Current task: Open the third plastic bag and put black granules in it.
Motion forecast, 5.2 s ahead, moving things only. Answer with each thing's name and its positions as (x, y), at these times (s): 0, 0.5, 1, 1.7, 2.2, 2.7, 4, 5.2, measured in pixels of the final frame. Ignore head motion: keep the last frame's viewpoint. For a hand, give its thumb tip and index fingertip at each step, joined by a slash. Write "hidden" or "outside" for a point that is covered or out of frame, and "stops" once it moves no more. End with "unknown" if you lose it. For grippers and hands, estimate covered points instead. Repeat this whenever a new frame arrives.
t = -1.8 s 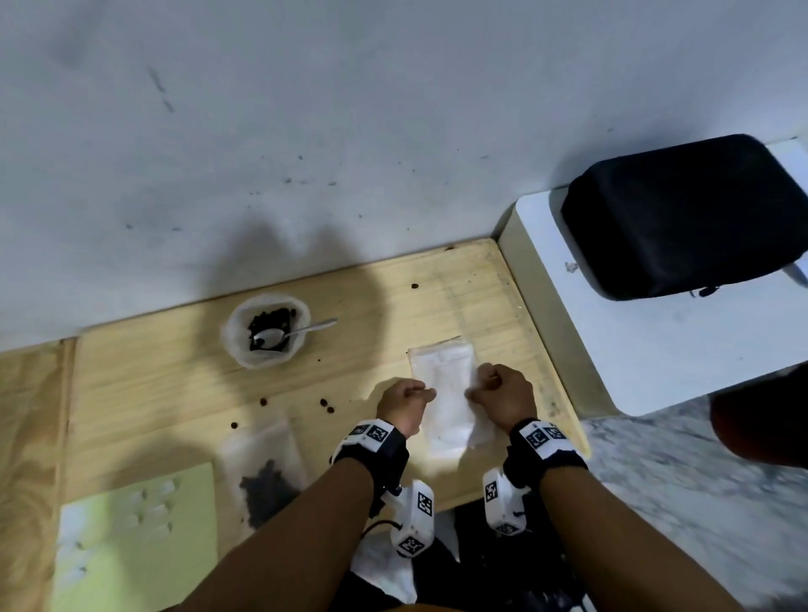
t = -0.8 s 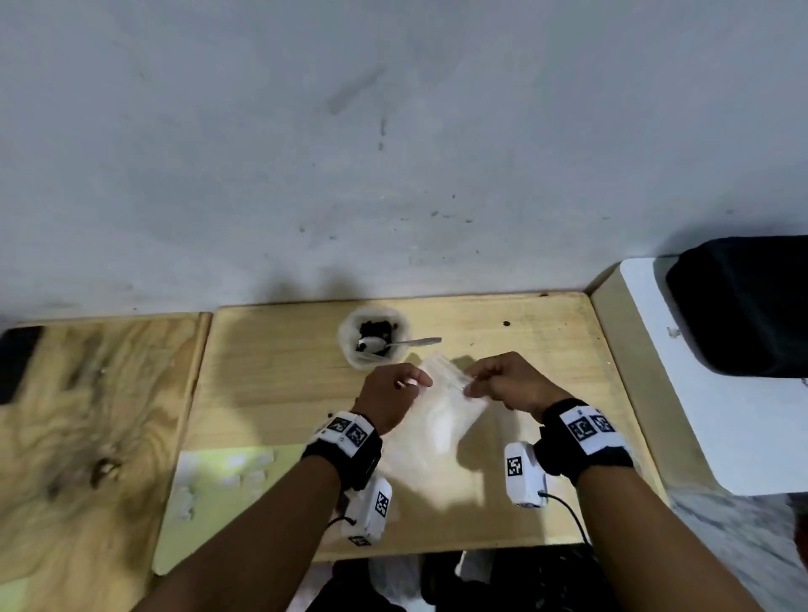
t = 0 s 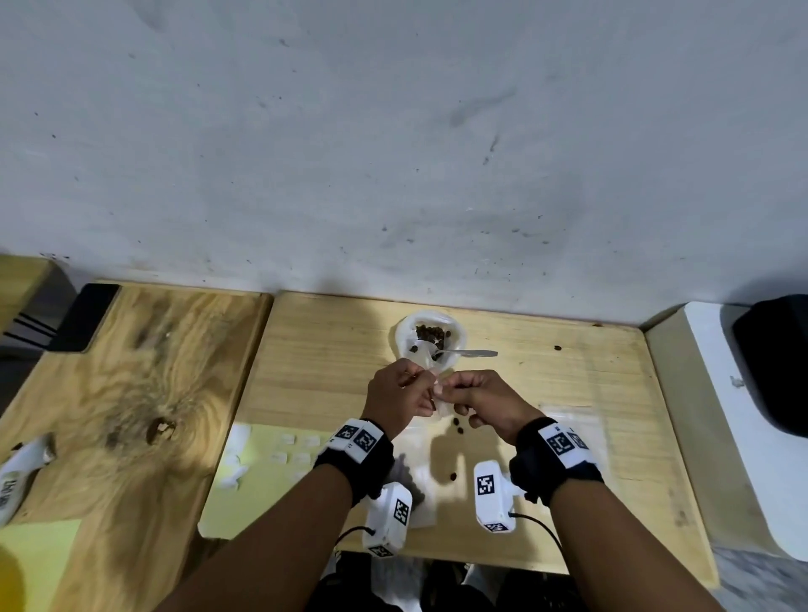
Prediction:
clear plastic zip bag: (432, 397) (436, 404) (446, 394) (442, 400) (425, 389) (411, 371) (404, 371) (399, 371)
metal spoon: (460, 352) (460, 352) (460, 352) (460, 352) (460, 352) (462, 349) (454, 342) (470, 332)
left hand: (433, 374)/(422, 386) (436, 388)/(429, 403) (471, 437)/(439, 348) (455, 440)/(445, 360) (435, 412)/(423, 369) (431, 362)/(415, 351) (426, 360)/(410, 357) (419, 374)/(408, 339)
right hand: (433, 390)/(440, 392) (446, 397)/(453, 402) (462, 391)/(467, 385) (456, 400)/(443, 399) (459, 383)/(453, 375) (467, 349)/(476, 357) (458, 352)/(476, 359) (484, 333)/(492, 335)

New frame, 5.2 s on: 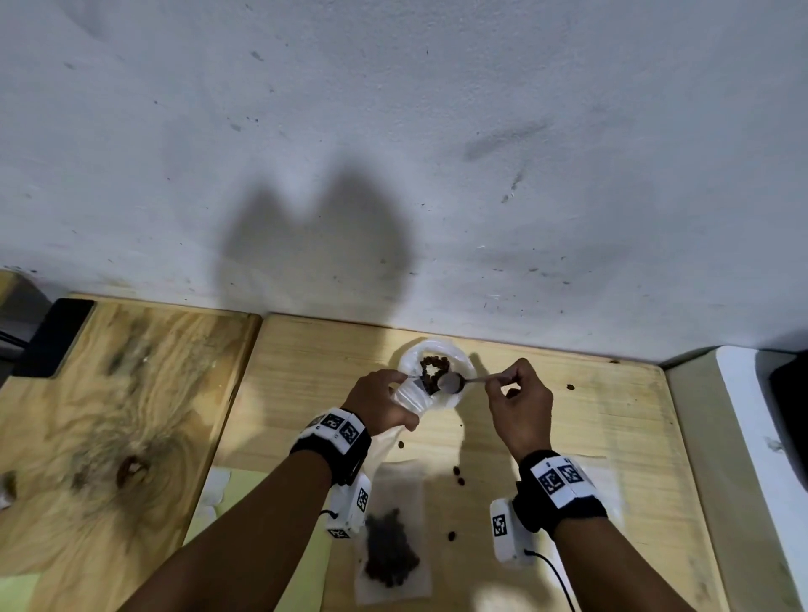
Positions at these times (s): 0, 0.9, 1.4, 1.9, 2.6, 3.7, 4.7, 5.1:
clear plastic zip bag: (396, 419) (394, 419) (399, 421) (396, 424) (397, 415) (397, 418) (434, 447) (436, 459)
metal spoon: (477, 380) (472, 382) (466, 383) (472, 367) (457, 388) (477, 370) hidden hidden
left hand: (419, 426)/(408, 379) (422, 418)/(407, 382) (421, 419)/(410, 384) (418, 410)/(408, 401) (418, 407)/(406, 400) (421, 418)/(408, 379) (451, 438)/(427, 366) (410, 373)/(410, 384)
right hand: (493, 380)/(503, 386) (487, 391)/(498, 400) (484, 382)/(504, 392) (482, 373)/(490, 383) (464, 397)/(480, 409) (508, 367)/(517, 374) (465, 408)/(458, 413) (455, 389)/(474, 356)

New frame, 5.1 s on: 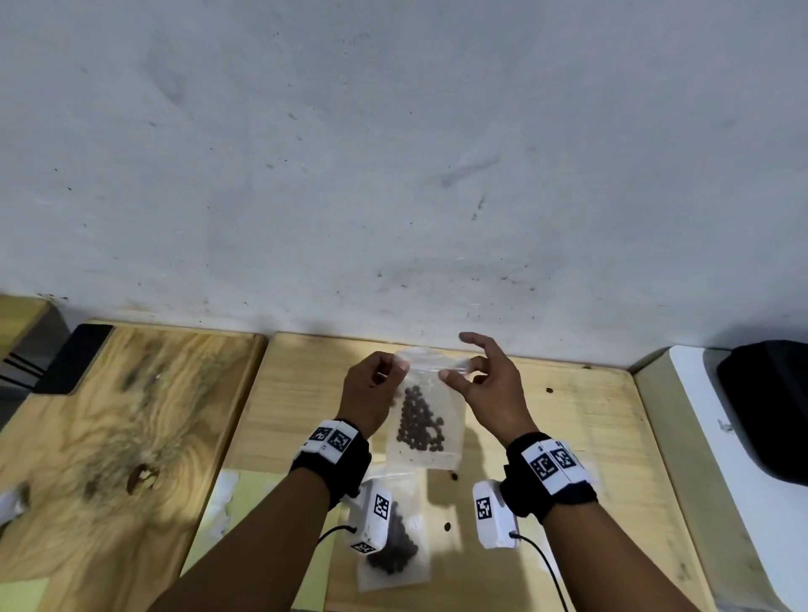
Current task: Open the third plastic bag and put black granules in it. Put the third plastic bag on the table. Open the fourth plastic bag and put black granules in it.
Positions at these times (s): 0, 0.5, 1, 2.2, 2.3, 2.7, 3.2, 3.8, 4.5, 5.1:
clear plastic zip bag: (425, 413) (425, 414) (425, 418) (390, 522) (391, 523) (399, 523) stops
clear plastic zip bag: (580, 498) (580, 498) (580, 498) (580, 498) (580, 498) (580, 498) (552, 509) (552, 502) (462, 450) (425, 417)
left hand: (403, 363)/(403, 372) (414, 372)/(410, 384) (403, 365)/(404, 390) (357, 520)/(364, 508) (361, 503)/(363, 494) (455, 464)/(452, 463) (564, 490)/(549, 478) (550, 482)/(547, 469) (463, 424)/(469, 414) (413, 412)/(415, 424)
right hand: (441, 373)/(456, 345) (437, 376)/(442, 382) (451, 371)/(474, 386) (413, 540)/(398, 511) (415, 531)/(404, 505) (515, 479)/(516, 465) (583, 510)/(605, 506) (604, 508)/(605, 504) (509, 441)/(508, 433) (428, 424)/(429, 425)

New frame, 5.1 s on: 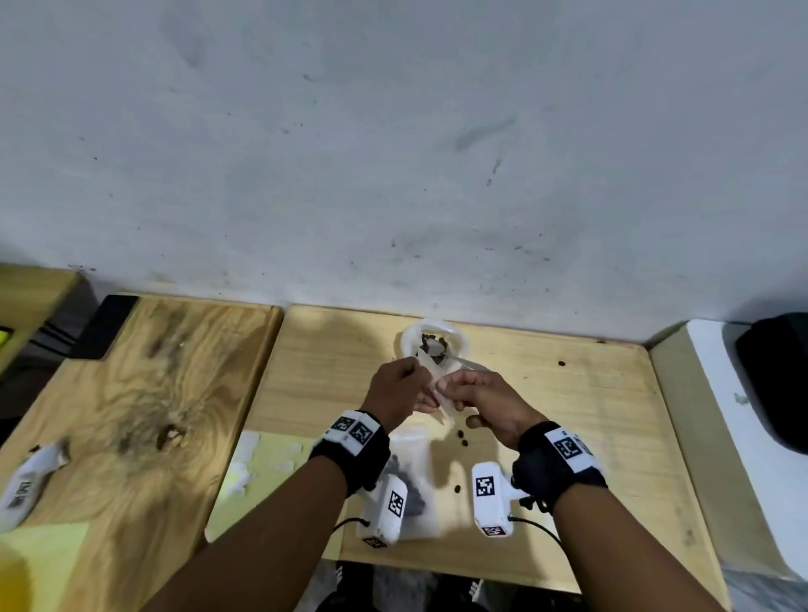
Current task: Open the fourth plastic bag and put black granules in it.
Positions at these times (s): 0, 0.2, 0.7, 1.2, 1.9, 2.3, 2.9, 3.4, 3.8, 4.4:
clear plastic zip bag: (437, 385) (435, 392) (443, 381) (443, 388) (405, 399) (408, 388) (411, 378) (412, 381) (411, 391) (405, 385)
metal spoon: (457, 358) (457, 358) hidden hidden (458, 359) (459, 352) (475, 340) (474, 351) (469, 366) (473, 354)
left hand: (424, 376)/(427, 387) (431, 379)/(433, 396) (470, 427)/(437, 346) (452, 430)/(442, 346) (428, 388)/(406, 356) (440, 366)/(419, 350) (430, 378)/(413, 346) (433, 379)/(415, 346) (437, 382)/(420, 350) (431, 374)/(408, 346)
right hand: (439, 387)/(440, 388) (436, 393)/(441, 395) (465, 380)/(468, 374) (462, 388)/(448, 382) (474, 364)/(482, 359) (470, 356)/(473, 361) (481, 334)/(490, 336) (487, 342)/(494, 344) (477, 361)/(482, 369) (486, 355)/(495, 360)

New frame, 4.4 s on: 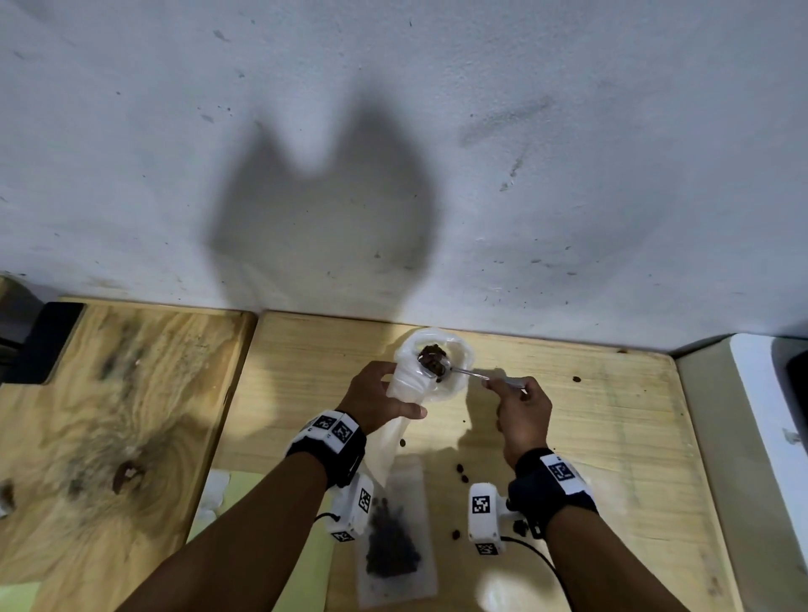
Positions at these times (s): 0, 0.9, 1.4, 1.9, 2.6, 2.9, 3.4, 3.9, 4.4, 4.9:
clear plastic zip bag: (396, 414) (401, 414) (409, 402) (403, 419) (398, 418) (399, 418) (401, 420) (404, 417) (396, 416) (398, 419)
left hand: (426, 412)/(399, 370) (432, 419)/(409, 371) (431, 422)/(413, 371) (430, 424)/(415, 381) (431, 416)/(406, 372) (431, 418)/(409, 371) (433, 409)/(415, 379) (429, 413)/(421, 385) (427, 410)/(413, 377) (432, 414)/(408, 369)
right hand: (491, 382)/(501, 388) (505, 375)/(517, 387) (497, 367)/(503, 377) (490, 380)/(495, 392) (510, 379)/(523, 390) (495, 373)/(518, 387) (501, 364)/(506, 373) (483, 364)/(489, 379) (488, 380)/(504, 389) (490, 362)/(515, 373)

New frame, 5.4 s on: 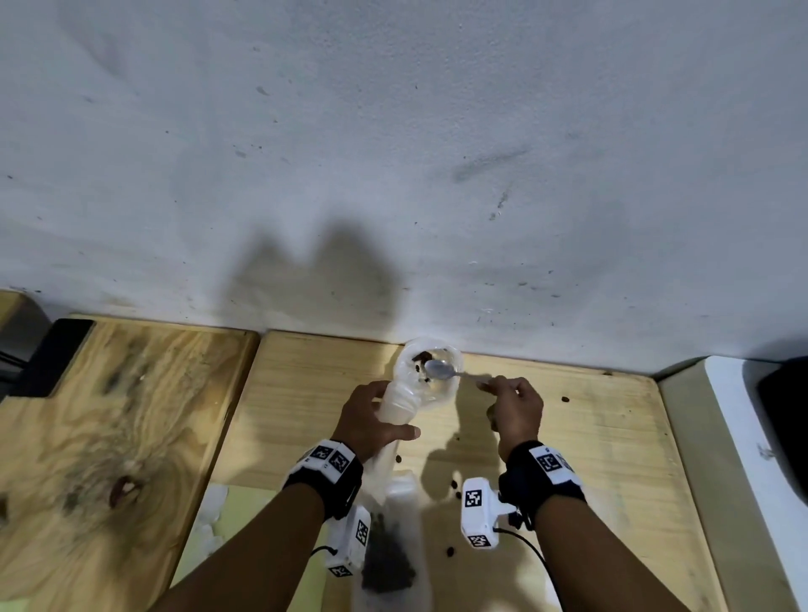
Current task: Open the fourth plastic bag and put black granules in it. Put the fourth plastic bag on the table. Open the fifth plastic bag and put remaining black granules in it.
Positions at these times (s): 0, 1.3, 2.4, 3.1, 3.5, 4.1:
clear plastic zip bag: (389, 432) (423, 442) (409, 466) (396, 551) stops
clear plastic zip bag: (587, 525) (587, 525) (587, 525) (587, 525) (587, 525) (562, 531)
metal spoon: (465, 375) hidden (461, 398) stops
left hand: (419, 431)/(392, 385) (411, 380)/(416, 392) (382, 438)/(381, 423) (350, 497)/(345, 491) (494, 522)/(493, 524) (574, 520)/(570, 513)
right hand: (495, 385)/(498, 392) (436, 399)/(451, 398) (440, 461)/(437, 446) (435, 547)/(428, 525) (569, 548)/(576, 526) (587, 563)/(614, 535)

